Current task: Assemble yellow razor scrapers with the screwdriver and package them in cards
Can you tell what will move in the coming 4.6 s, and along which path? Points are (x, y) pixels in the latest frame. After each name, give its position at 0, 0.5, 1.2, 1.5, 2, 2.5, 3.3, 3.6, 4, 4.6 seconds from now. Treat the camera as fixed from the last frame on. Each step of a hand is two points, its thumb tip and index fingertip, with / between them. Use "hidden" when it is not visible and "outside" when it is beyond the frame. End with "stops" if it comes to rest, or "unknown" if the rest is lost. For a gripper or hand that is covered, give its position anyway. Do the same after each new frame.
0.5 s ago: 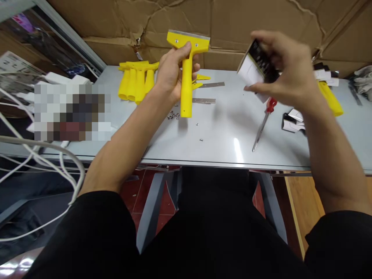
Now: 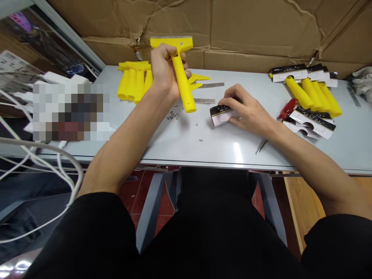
assembled yellow razor scraper: (178, 68) (181, 63) (194, 62) (206, 65) (200, 57) (206, 57) (207, 44) (224, 58) (249, 49) (225, 67)
black and white packaging card: (224, 114) (216, 121) (213, 119) (225, 99) (225, 92) (228, 93) (229, 90) (230, 88) (249, 71) (209, 37)
left hand: (173, 48)/(171, 50) (175, 42)/(173, 42) (191, 46)/(182, 17) (205, 56)/(200, 53) (204, 51)/(183, 32) (209, 44)/(203, 56) (218, 49)/(214, 59) (232, 59)/(226, 76) (230, 55)/(229, 83) (203, 46)/(194, 46)
right hand: (232, 116)/(218, 103) (224, 119)/(215, 115) (226, 116)/(209, 109) (220, 111)/(218, 77) (226, 100)/(228, 78) (227, 100)/(225, 89) (230, 98)/(227, 89) (233, 95)/(224, 91) (244, 78)/(243, 81) (233, 91)/(227, 95)

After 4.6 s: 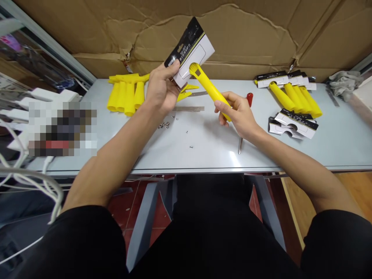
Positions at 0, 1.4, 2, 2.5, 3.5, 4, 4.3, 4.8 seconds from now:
assembled yellow razor scraper: (203, 80) (271, 88) (277, 86) (272, 88) (279, 88) stops
black and white packaging card: (189, 53) (263, 80) (269, 77) (265, 77) (269, 75) stops
yellow clamp plate: hidden hidden hidden (183, 88) (190, 83) (223, 99) (226, 99) (226, 104)
left hand: (185, 60)/(179, 60) (207, 95)/(205, 91) (205, 98)/(206, 94) (189, 85)/(190, 81) (188, 88)/(189, 90) (197, 87)/(195, 86) (177, 68)/(175, 82) (161, 79)/(137, 78)
right hand: (215, 100)/(213, 103) (268, 93)/(264, 81) (276, 88)/(271, 85) (264, 86)/(263, 83) (243, 93)/(237, 90) (225, 103)/(222, 102) (233, 104)/(225, 100) (235, 108)/(225, 104)

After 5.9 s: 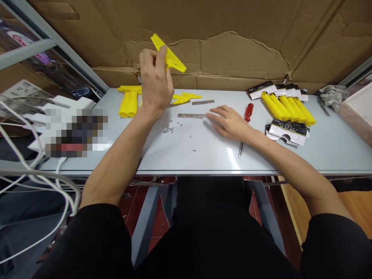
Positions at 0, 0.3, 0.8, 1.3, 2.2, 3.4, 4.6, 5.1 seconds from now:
yellow clamp plate: (228, 112) (230, 110) (230, 110) (230, 110) (230, 110) hidden (227, 104) (217, 113)
yellow T-shaped scraper handle: (162, 71) (183, 79) (182, 95) (187, 101) (198, 119) (196, 125) (192, 127) (196, 127)
steel razor blade: (194, 115) (197, 118) (205, 125) (234, 80) (217, 94) (210, 101) (211, 108) (212, 110)
left hand: (182, 73)/(166, 48) (198, 81)/(172, 39) (192, 77)/(180, 63) (203, 87)/(191, 62) (222, 101)/(212, 93) (211, 97)/(208, 104) (208, 106)/(207, 110) (212, 89)/(214, 109)
right hand: (215, 124)/(207, 114) (210, 126)/(205, 120) (218, 124)/(212, 122) (235, 98)/(236, 95) (221, 109)/(221, 111) (218, 105)/(220, 114) (232, 97)/(228, 101) (218, 111)/(218, 106)

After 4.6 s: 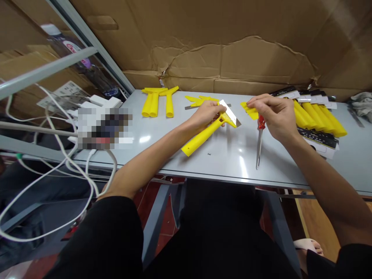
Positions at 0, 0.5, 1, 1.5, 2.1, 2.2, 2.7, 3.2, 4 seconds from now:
yellow clamp plate: (250, 110) (239, 118) (238, 121) (224, 99) (236, 113) (238, 113) (250, 111) (241, 115) hidden
yellow T-shaped scraper handle: (210, 130) (215, 132) (216, 135) (206, 116) (212, 125) (213, 126) (215, 122) (217, 126) (209, 115)
steel razor blade: (230, 112) (231, 115) (237, 148) (241, 150) (247, 138) (247, 138) (247, 138) (247, 138) (241, 140)
left hand: (226, 110)/(226, 114) (232, 93)/(233, 113) (238, 118)/(237, 117) (219, 94)/(221, 98) (237, 104)/(232, 108) (236, 106)/(234, 112) (240, 117)/(239, 113) (246, 123)/(237, 125) (231, 105)/(229, 82)
right hand: (255, 103)/(248, 106) (239, 116)/(237, 111) (235, 114)/(236, 113) (233, 147)/(237, 138) (238, 115)/(238, 107) (238, 113)/(240, 106) (249, 106)/(248, 95) (237, 118)/(238, 107) (243, 142)/(240, 137)

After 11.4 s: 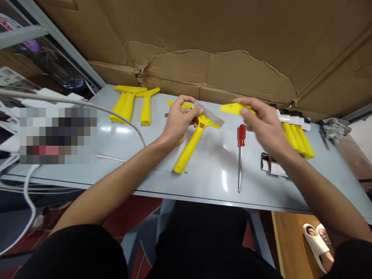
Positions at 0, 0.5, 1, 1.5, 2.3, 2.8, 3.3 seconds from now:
yellow clamp plate: (234, 109) (220, 122) (215, 128) (217, 123) (201, 97) (204, 101) (224, 130)
yellow T-shaped scraper handle: (194, 139) (193, 140) (194, 142) (193, 145) (183, 118) (188, 117) (186, 126)
steel razor blade: (209, 114) (213, 127) (221, 134) (224, 131) (207, 96) (210, 100) (232, 133)
small metal screw: (186, 172) (186, 172) (186, 172) (186, 172) (186, 172) (205, 157) (243, 127)
left hand: (204, 112)/(194, 103) (214, 122)/(210, 113) (219, 127)/(219, 115) (226, 128)/(219, 125) (206, 98)/(199, 101) (205, 107)/(203, 103) (212, 139)/(211, 139)
right hand: (231, 110)/(226, 104) (216, 122)/(218, 103) (213, 127)/(211, 115) (210, 123)/(212, 112) (213, 135)/(216, 142) (195, 166)/(193, 166) (244, 128)/(241, 121)

